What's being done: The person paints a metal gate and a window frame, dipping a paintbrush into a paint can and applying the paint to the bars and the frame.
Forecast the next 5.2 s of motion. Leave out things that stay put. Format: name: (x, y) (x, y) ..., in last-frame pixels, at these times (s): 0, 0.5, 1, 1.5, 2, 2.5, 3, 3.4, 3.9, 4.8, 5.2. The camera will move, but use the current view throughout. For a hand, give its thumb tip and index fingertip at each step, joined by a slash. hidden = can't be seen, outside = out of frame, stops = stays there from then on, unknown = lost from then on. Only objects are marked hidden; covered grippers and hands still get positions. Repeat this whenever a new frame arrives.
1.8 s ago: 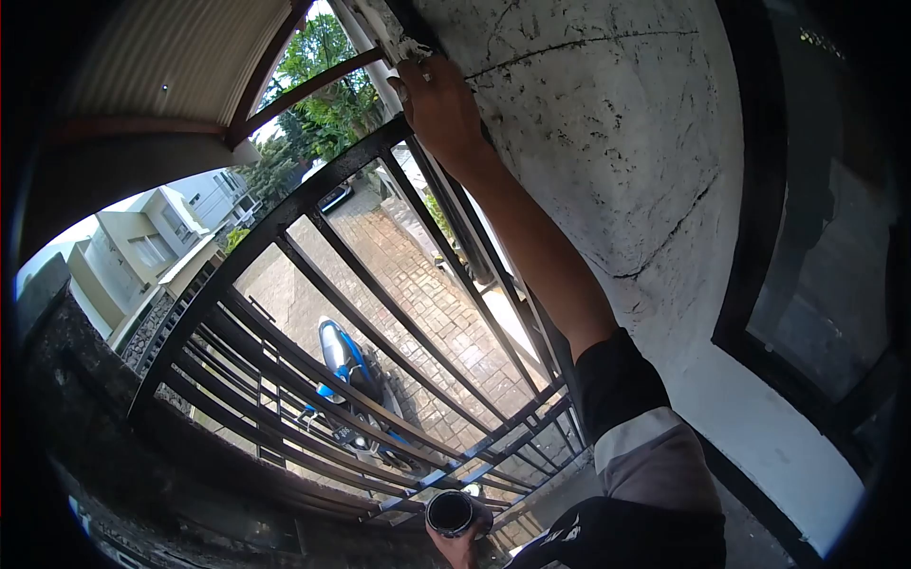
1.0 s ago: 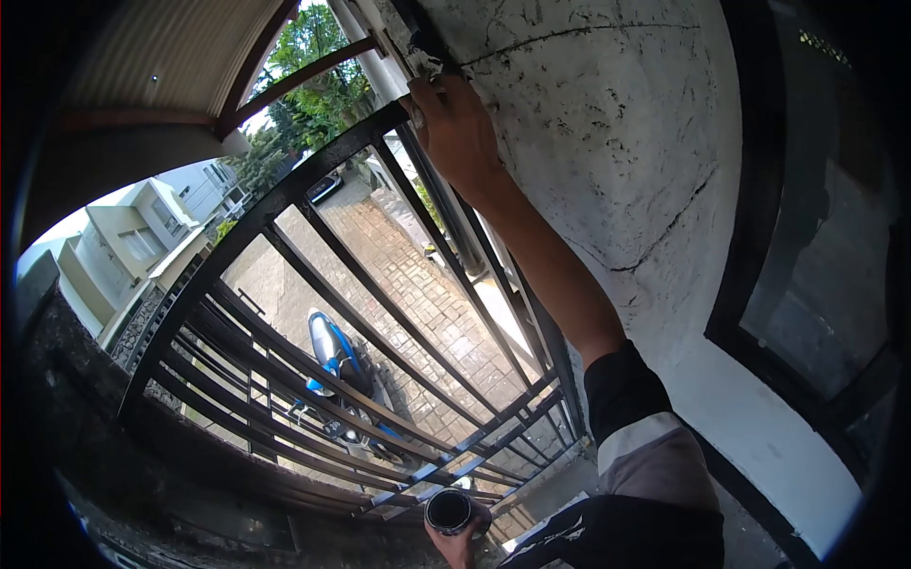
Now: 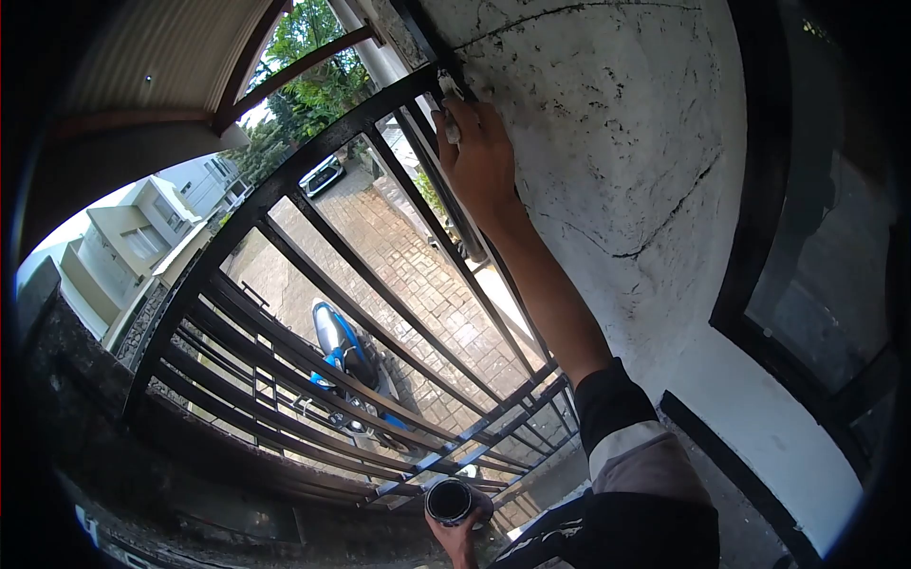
paintbrush: (450, 102) (475, 145) (474, 144) (482, 151) (496, 201) (528, 347) (544, 270) (507, 187) (492, 155) (498, 146) (502, 138)
purple can of black paint: (455, 504) (457, 502) (455, 500) (447, 506) (438, 524) (430, 543) (411, 548) (414, 532) (421, 530) (428, 524) (432, 520)
left hand: (482, 511)/(434, 497) (483, 510)/(438, 496) (482, 510)/(437, 494) (477, 514)/(429, 497) (466, 524)/(421, 514) (450, 542)/(415, 542) (423, 551)/(390, 548) (427, 537)/(393, 530) (434, 535)/(399, 531) (443, 530)/(404, 521) (447, 527)/(406, 517)
right hand: (437, 117)/(445, 100) (465, 167)/(472, 148) (466, 168)/(476, 150) (477, 166)/(484, 153) (508, 219)/(510, 206) (550, 373)/(561, 352) (562, 298)/(566, 283) (512, 206)/(520, 192) (489, 178)/(500, 163) (492, 163)/(502, 152) (496, 159)/(507, 147)

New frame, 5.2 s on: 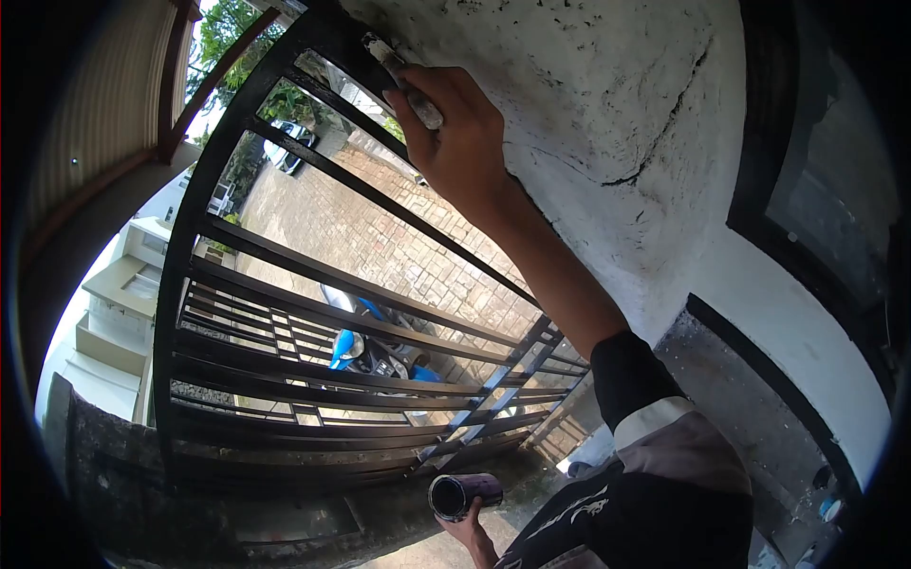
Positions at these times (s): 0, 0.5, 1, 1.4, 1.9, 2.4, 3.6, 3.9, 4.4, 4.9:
paintbrush: (396, 71) (435, 122) (437, 123) (446, 141) (458, 156) (478, 174) (499, 200) (502, 205) (511, 216) (525, 226)
right hand: (397, 101)/(405, 81) (431, 153)/(439, 132) (435, 151)/(442, 132) (435, 170)/(447, 146) (454, 182)/(458, 161) (474, 200)/(480, 183) (498, 226)/(504, 210) (499, 234)/(505, 218) (508, 242)/(514, 227) (524, 249)/(529, 237)

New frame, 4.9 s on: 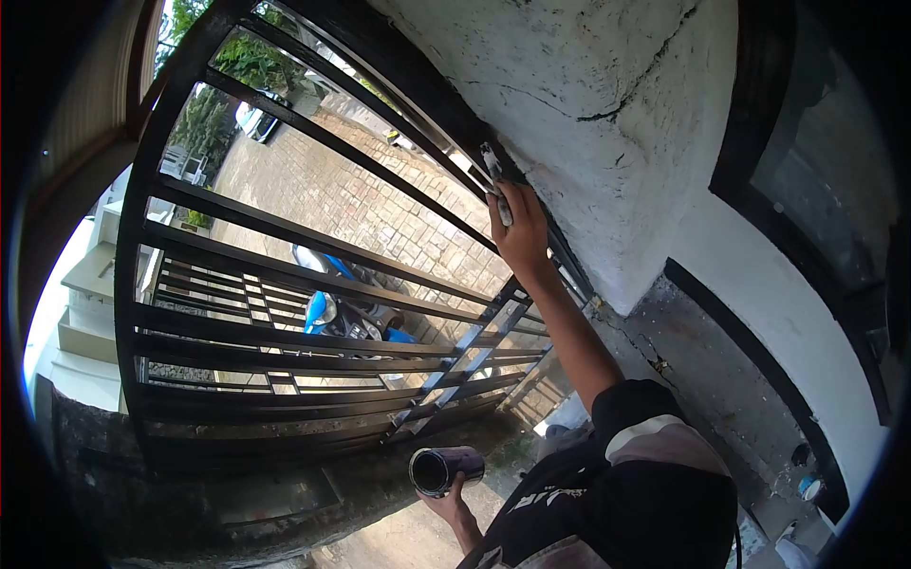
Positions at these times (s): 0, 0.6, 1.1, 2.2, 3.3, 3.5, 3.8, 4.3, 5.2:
paintbrush: (494, 171) (518, 197) (506, 189) (512, 173) (529, 197) (524, 189) (532, 204) (491, 149) (435, 70)
purple can of black paint: (446, 469) (448, 469) (447, 469) (446, 466) (453, 460) (453, 460) (458, 459) (452, 457) (450, 449)
right hand: (493, 195)/(498, 181) (513, 214)/(520, 204) (514, 214)/(518, 200) (518, 195)/(522, 182) (530, 213)/(534, 202) (526, 212)/(530, 197) (531, 215)/(536, 204) (491, 163)/(498, 149) (445, 85)/(451, 67)

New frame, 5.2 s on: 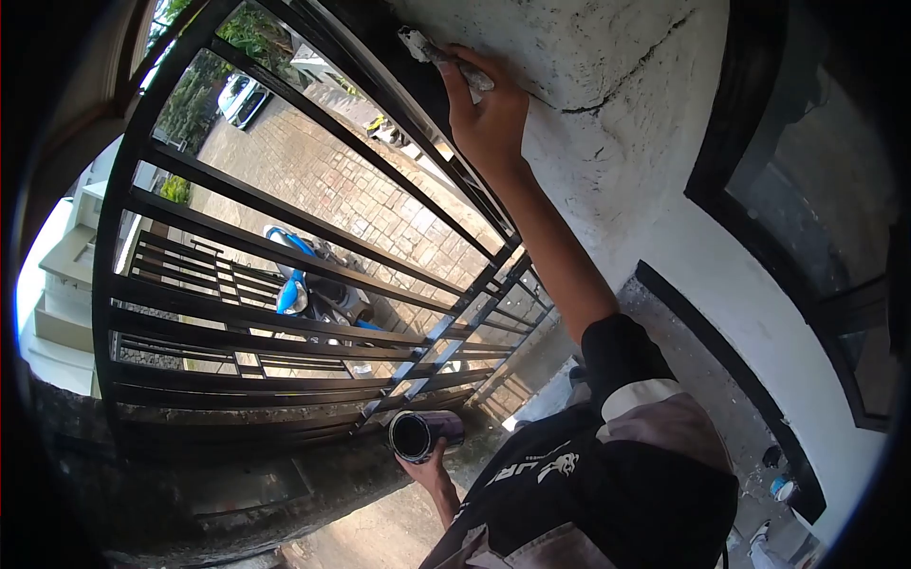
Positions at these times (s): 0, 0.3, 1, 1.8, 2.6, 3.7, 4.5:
paintbrush: (434, 55) (430, 61) (442, 85) outside outside hidden (108, 506)
purple can of black paint: (422, 436) (421, 433) (420, 434) (411, 442) (418, 435) (382, 474) (288, 521)
right hand: (441, 70)/(448, 55) (438, 82)/(444, 64) (448, 92)/(451, 81) outside outside unknown

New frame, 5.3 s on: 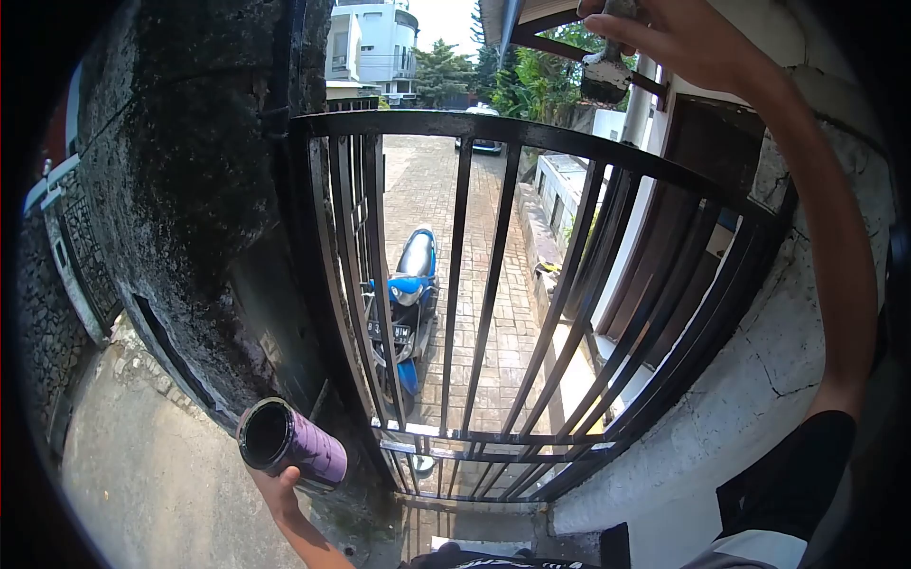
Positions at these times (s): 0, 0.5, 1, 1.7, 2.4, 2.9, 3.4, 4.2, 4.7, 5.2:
paintbrush: (611, 51) (679, 51) (708, 70) (461, 36) (297, 52) (304, 45) (311, 44) (299, 54) (326, 20) (331, 18)
purple can of black paint: (292, 444) (260, 364) (178, 190) (149, 142) (154, 154) (150, 166) (156, 169) (153, 173) (155, 170) (160, 170)
left hand: (292, 469)/(253, 413) (270, 394)/(213, 322) (173, 155)/(151, 148) (149, 95)/(153, 106) (152, 112)/(156, 105) (163, 109)/(158, 120) (163, 109)/(150, 128) (164, 115)/(133, 113) (172, 124)/(146, 109) (176, 120)/(170, 108)
right hand: (599, 22)/(593, 15) outside/(676, 6) outside outside (289, 45)/(302, 38) (313, 22)/(320, 27) (325, 23)/(330, 26) (297, 33)/(311, 30) (328, 25)/(342, 16) (341, 30)/(354, 25)

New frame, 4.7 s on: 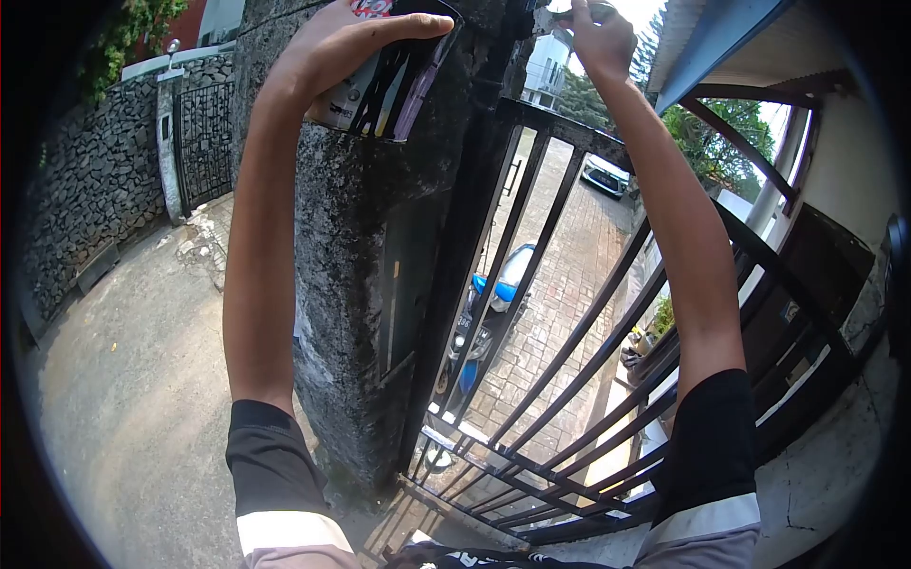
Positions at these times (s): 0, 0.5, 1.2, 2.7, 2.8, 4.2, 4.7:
paintbrush: (557, 20) (557, 19) (552, 64) outside outside hidden hidden
purple can of black paint: (384, 74) (388, 77) (347, 154) (613, 530) (628, 529) (638, 560) (650, 543)
left hand: (446, 38)/(385, 9) (444, 37)/(416, 23) (385, 103)/(351, 93) (610, 551)/(614, 483) (624, 548)/(632, 483) outside/(652, 540) (654, 564)/(668, 534)
right hand: (559, 26)/(570, 22) (566, 36)/(575, 36) (563, 53)/(564, 56) outside outside outside outside

